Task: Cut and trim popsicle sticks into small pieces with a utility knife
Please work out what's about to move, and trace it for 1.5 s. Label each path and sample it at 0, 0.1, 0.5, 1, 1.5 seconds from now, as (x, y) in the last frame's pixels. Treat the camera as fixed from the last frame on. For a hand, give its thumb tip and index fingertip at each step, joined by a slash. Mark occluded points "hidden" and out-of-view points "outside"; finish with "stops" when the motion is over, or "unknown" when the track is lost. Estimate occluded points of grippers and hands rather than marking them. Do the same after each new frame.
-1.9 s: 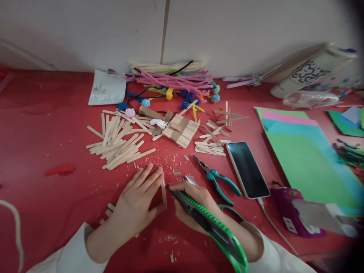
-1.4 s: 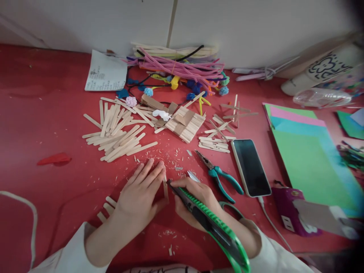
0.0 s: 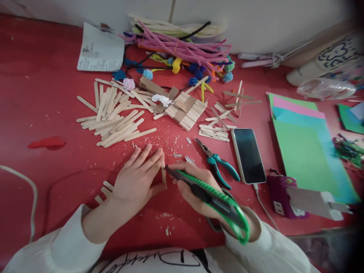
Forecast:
green utility knife: (210, 199) (209, 205) (216, 210) (208, 212) (205, 212)
right hand: (179, 181)/(170, 171) (182, 184)/(170, 173) (185, 185)/(176, 177) (183, 186)/(171, 178) (179, 184)/(170, 179)

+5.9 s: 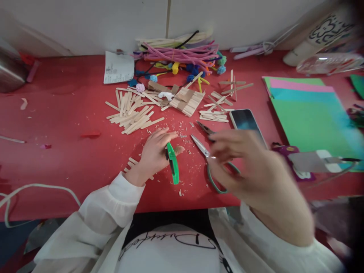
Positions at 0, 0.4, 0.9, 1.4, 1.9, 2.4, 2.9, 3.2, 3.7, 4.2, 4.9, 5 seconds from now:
green utility knife: (172, 161) (190, 158) (197, 147) (195, 152) (193, 158) (200, 150) (207, 169) (200, 167) (201, 170) (199, 167) (203, 165) (206, 163)
left hand: (182, 147)/(179, 137) (175, 152)/(172, 129) (177, 151)/(172, 133) (173, 150)/(171, 134) (167, 146)/(171, 134) (171, 150)/(171, 132) (174, 156)/(174, 139) (174, 154)/(173, 138) (175, 155)/(173, 138) (172, 152)/(173, 139) (173, 155)/(173, 138) (173, 155)/(173, 138)
right hand: (202, 177)/(202, 153) (181, 158)/(178, 149) (190, 148)/(186, 140) (179, 145)/(176, 139) (176, 144)/(175, 145) (183, 143)/(183, 144) (183, 152)/(181, 151) (183, 153)/(178, 151) (183, 155)/(178, 152) (180, 152)/(176, 151) (186, 154)/(185, 152) (188, 152)/(188, 151)

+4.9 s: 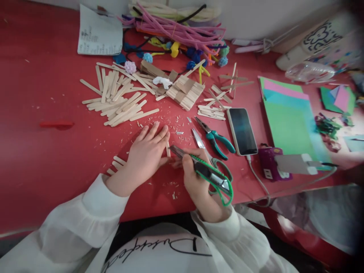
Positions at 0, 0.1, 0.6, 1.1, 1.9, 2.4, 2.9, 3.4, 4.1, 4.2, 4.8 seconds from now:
green utility knife: (205, 170) (208, 167) (205, 181) (201, 178) (205, 159) (206, 180) (201, 176) (204, 176) (201, 177) (201, 176) (203, 167)
right hand: (185, 156)/(185, 154) (187, 153)/(187, 152) (183, 161)/(180, 158) (180, 158)/(176, 157) (181, 147)/(180, 147) (182, 160)/(177, 159) (181, 157)/(176, 155) (181, 156)/(177, 154) (180, 156)/(176, 155) (180, 155)/(176, 155) (181, 151)/(177, 150)

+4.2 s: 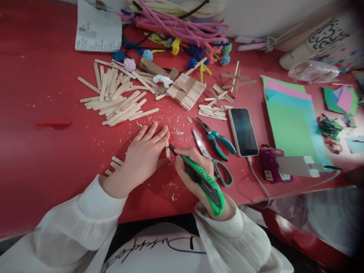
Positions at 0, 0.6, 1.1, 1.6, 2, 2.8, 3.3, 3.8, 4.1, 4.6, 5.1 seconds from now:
green utility knife: (201, 178) (203, 168) (203, 178) (201, 178) (200, 178) (199, 164) (199, 191) (204, 168) (299, 208) (230, 186) (227, 191)
wooden popsicle stick: (167, 150) (167, 151) (167, 149) (167, 151) (167, 150) (168, 149) (171, 151) (172, 156) (172, 156) (172, 161) (173, 157)
left hand: (167, 152)/(168, 134) (166, 152)/(168, 134) (170, 156)/(169, 135) (166, 153)/(169, 135) (167, 153)/(169, 135) (167, 155)/(170, 134) (171, 166)/(172, 139) (172, 169)/(174, 147) (164, 162)/(179, 151) (173, 192)/(166, 163) (170, 193)/(175, 163)
right hand: (180, 156)/(175, 156) (180, 151)/(177, 151) (182, 158)/(179, 156) (181, 158)/(176, 156) (180, 158)/(175, 156) (180, 152)/(176, 152) (185, 176)/(181, 172) (192, 166)/(188, 169) (251, 181)/(243, 178) (208, 173)/(203, 166) (201, 176)/(196, 170)

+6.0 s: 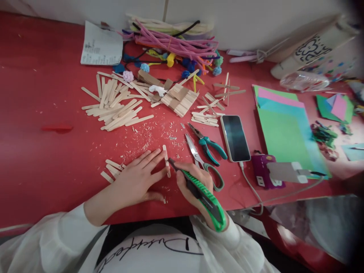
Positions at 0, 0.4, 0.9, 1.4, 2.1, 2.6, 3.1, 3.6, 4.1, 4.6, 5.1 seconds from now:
green utility knife: (200, 193) (199, 195) (198, 188) (199, 192) (201, 196) (200, 195) (195, 193) (206, 166) (205, 194) (201, 194) (198, 189)
right hand: (180, 171)/(174, 169) (179, 173)/(171, 168) (176, 167)/(172, 166) (180, 170)/(176, 168) (180, 172)/(175, 170) (179, 171)/(174, 168) (175, 170)/(172, 167) (182, 161)/(178, 161) (183, 172)/(178, 168) (180, 171)/(175, 168) (177, 169)/(173, 167)

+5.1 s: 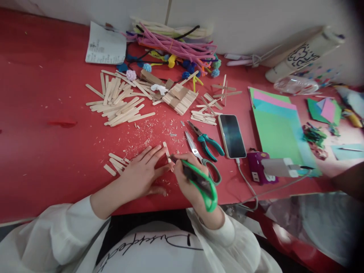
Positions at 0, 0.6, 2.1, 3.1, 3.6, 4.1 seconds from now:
green utility knife: (197, 180) (206, 189) (203, 187) (210, 184) (202, 187) (204, 188)
wooden popsicle stick: (168, 155) (165, 162) (163, 157) (166, 157) (163, 157) (163, 157)
left hand: (166, 191)/(170, 165) (166, 191)/(170, 163) (167, 187)/(165, 162) (167, 183)/(166, 162) (166, 178)/(167, 163) (166, 177)/(167, 163)
right hand: (178, 161)/(174, 160) (187, 168)/(183, 165) (182, 166)/(178, 163) (190, 166)/(187, 164) (184, 168)/(181, 164) (185, 168)/(182, 163)

